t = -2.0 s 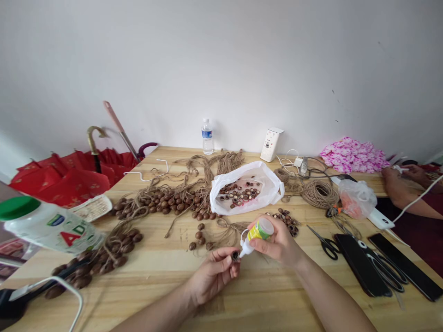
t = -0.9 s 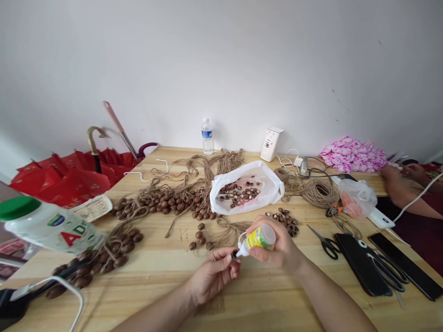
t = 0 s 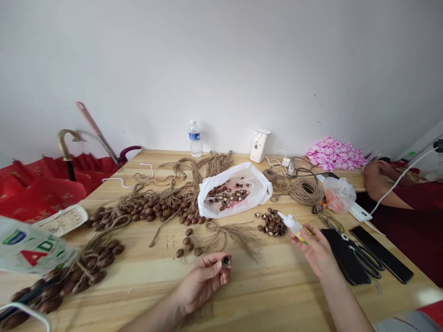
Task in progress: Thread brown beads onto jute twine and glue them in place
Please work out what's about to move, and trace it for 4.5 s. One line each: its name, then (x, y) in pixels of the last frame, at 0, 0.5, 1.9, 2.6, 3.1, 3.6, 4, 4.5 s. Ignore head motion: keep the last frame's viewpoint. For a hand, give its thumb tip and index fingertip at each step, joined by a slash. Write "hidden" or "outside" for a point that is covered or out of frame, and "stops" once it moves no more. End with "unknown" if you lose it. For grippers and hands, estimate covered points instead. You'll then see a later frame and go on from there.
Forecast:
small glue bottle with yellow label: (294, 227) (304, 242) stops
brown hollow bead half: (226, 261) (231, 267) (229, 260) (225, 252) (222, 248) (221, 248) (224, 253) (225, 254)
left hand: (223, 264)/(227, 257) (229, 269)/(233, 264) (227, 260)/(230, 259) (223, 255)/(228, 250) (219, 249)/(226, 245) (218, 249)/(222, 248) (222, 254)/(226, 251) (225, 255)/(227, 250)
right hand: (301, 229)/(303, 227) (303, 242)/(309, 247) (247, 249)/(245, 247) (240, 250)/(237, 251) (238, 251)/(235, 250) (247, 241)/(246, 242) (234, 250)/(226, 249) (236, 246)/(229, 249)

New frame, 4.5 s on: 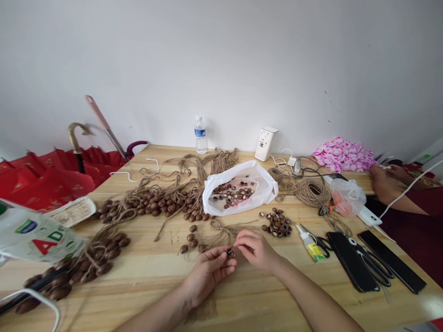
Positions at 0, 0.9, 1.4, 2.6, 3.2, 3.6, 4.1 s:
left hand: (229, 254)/(232, 249) (229, 251)/(233, 255) (230, 254)/(234, 256) (233, 256)/(237, 259) (232, 255)/(237, 256) (230, 253)/(234, 253) (230, 255)/(234, 253)
right hand: (240, 245)/(234, 248) (239, 253)/(234, 257) (237, 253)/(235, 256) (238, 253)/(236, 251) (239, 253)/(236, 258) (261, 224)/(256, 226) (271, 229)/(265, 224)

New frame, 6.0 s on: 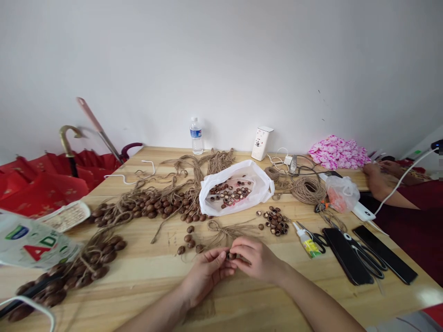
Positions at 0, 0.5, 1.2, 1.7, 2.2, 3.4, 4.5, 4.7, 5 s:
brown hollow bead half: (233, 255) (232, 258) (230, 256) (230, 255) (229, 254) (227, 250) stops
left hand: (227, 253)/(233, 252) (229, 256)/(234, 255) (230, 259)/(236, 251) (230, 260)/(235, 252) (229, 258)/(232, 252) (226, 255)/(227, 241) (225, 253)/(227, 237) stops
right hand: (235, 259)/(229, 257) (234, 261)/(229, 261) (230, 263)/(234, 260) (230, 262)/(232, 260) (225, 260)/(231, 264) (222, 258)/(218, 259) (222, 254)/(217, 257) (222, 254)/(215, 252) (223, 253)/(216, 251)

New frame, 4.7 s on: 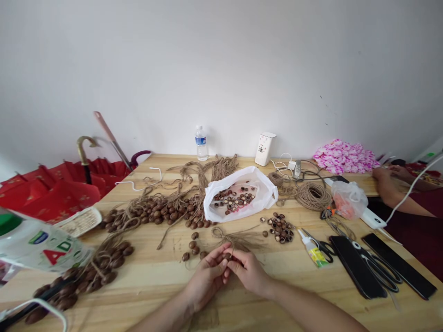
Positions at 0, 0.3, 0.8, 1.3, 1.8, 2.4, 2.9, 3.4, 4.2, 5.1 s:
left hand: (229, 260)/(230, 244) (229, 260)/(231, 244) (229, 260)/(232, 246) (229, 259)/(232, 247) (229, 260)/(233, 247) (233, 266)/(231, 246) (230, 265)/(230, 246) (231, 265)/(230, 249) (232, 267)/(234, 251) (229, 265)/(234, 251)
right hand: (226, 261)/(219, 259) (227, 261)/(219, 258) (227, 261)/(221, 256) (227, 262)/(222, 260) (227, 262)/(223, 264) (231, 264)/(222, 255) (231, 261)/(220, 255) (230, 260)/(220, 257) (231, 261)/(229, 260) (229, 262)/(232, 260)

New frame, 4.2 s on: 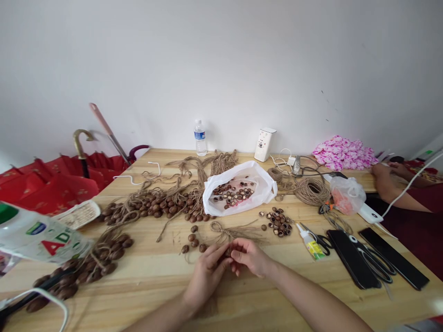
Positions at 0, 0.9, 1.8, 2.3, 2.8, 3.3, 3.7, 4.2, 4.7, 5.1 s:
right hand: (230, 253)/(228, 252) (228, 253)/(231, 252) (228, 253)/(226, 255) (227, 258)/(231, 264) (229, 259)/(231, 264) (228, 259)/(231, 264) (227, 262)/(232, 269) stops

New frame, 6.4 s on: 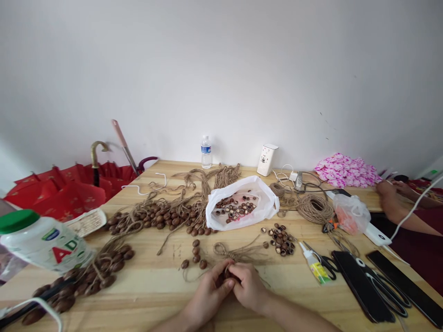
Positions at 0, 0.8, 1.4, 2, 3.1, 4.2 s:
left hand: (234, 281)/(236, 262) (235, 278)/(236, 260) (232, 272)/(237, 259) (231, 273)/(237, 261) (230, 276)/(235, 261) (232, 272)/(237, 262)
right hand: (232, 282)/(233, 286) (231, 280)/(232, 284) (229, 277)/(230, 285) (232, 272)/(230, 285) (232, 272)/(230, 285) (227, 266)/(229, 280)

